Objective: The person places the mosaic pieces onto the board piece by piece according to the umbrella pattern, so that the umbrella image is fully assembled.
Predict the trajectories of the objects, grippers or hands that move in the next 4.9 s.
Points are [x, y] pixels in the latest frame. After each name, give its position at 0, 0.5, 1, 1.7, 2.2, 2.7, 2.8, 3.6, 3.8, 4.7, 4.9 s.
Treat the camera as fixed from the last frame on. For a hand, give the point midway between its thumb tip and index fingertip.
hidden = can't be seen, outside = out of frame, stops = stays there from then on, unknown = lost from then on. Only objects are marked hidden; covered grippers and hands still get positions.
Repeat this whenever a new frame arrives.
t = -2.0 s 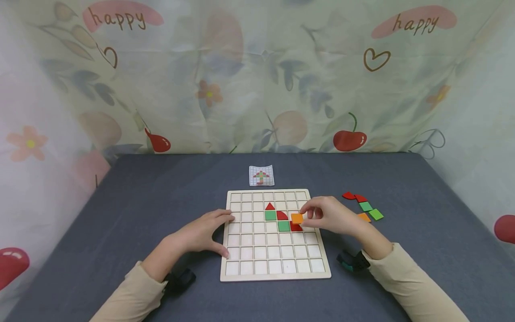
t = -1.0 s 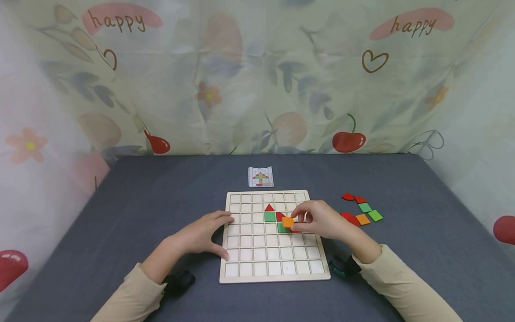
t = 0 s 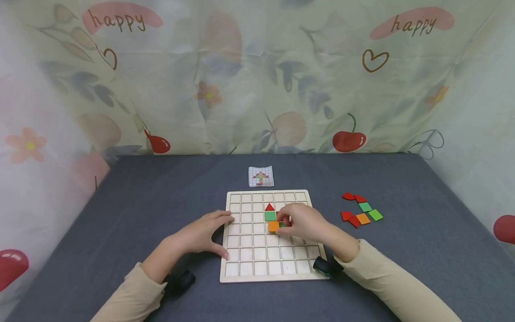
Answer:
mint green square tile: [365, 207] [365, 207] [365, 207] [365, 207] [365, 207] [365, 206] [365, 206] [365, 206] [365, 207] [361, 204] [356, 202]
right hand: [277, 226] [274, 227] [274, 227] [276, 224] [277, 224] [316, 202] [326, 200] [362, 204] [361, 206] [355, 204] [350, 202]

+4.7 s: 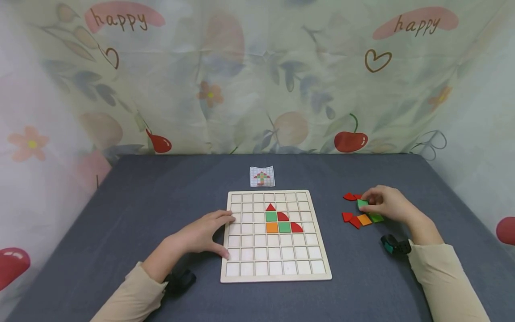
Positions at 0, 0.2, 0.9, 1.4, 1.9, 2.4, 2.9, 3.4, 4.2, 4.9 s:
mint green square tile: [362, 205] [357, 202] [328, 203] [313, 207] [299, 209] [284, 215] [272, 219] [263, 226] stops
right hand: [357, 204] [352, 203] [324, 204] [310, 207] [297, 210] [284, 215] [273, 219] [263, 226] [260, 227] [259, 227]

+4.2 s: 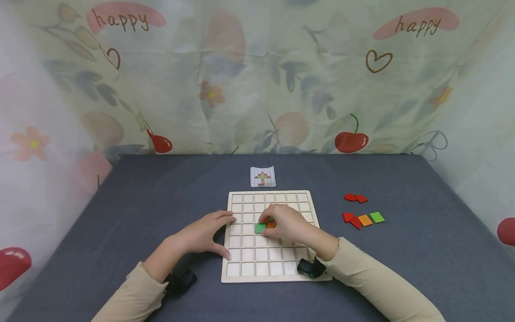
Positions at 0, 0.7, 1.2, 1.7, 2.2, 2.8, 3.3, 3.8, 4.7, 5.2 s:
red quarter-circle tile: [361, 199] [361, 199] [361, 199] hidden hidden [360, 198] [357, 194] [339, 192] [301, 202] [283, 207]
right hand: [260, 227] [260, 227] [275, 212] [315, 195] [347, 192] [354, 198] [351, 193] [334, 193] [299, 202] [282, 208]

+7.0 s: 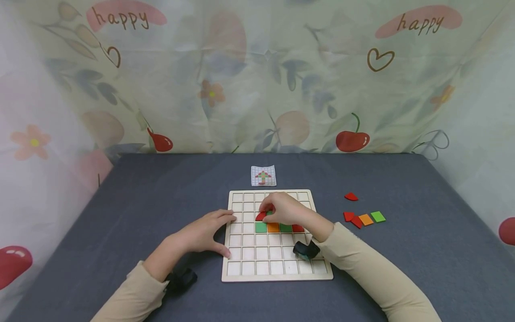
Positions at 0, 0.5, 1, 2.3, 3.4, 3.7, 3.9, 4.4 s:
red quarter-circle tile: [351, 197] [351, 197] [351, 197] [350, 195] [346, 191] [335, 191] [326, 194] [299, 206]
right hand: [262, 215] [266, 210] [298, 195] [345, 196] [340, 194] [328, 193] [320, 196] [296, 203]

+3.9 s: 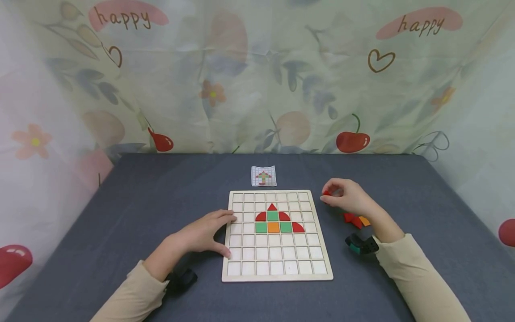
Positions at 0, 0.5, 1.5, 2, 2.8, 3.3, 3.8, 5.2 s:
red quarter-circle tile: [327, 194] [299, 206] [268, 222] [261, 220] [256, 222] [252, 227] stops
right hand: [320, 196] [296, 203] [265, 216] [259, 214] [253, 215] [250, 219] [249, 220] [283, 202]

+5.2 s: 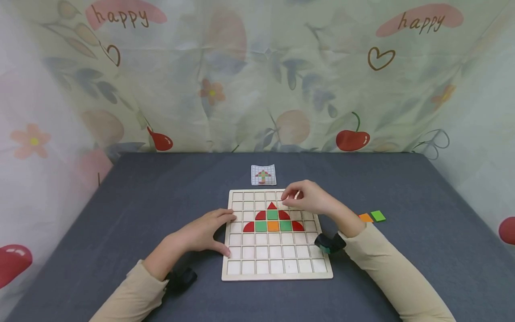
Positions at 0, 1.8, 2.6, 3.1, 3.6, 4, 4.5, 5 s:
lime green square tile: [378, 216] [377, 215] [357, 201] [333, 203] [319, 210] [309, 214] [295, 219] [285, 230]
right hand: [282, 201] [373, 214] [352, 202] [329, 204] [317, 211] [307, 214] [296, 220] [286, 230]

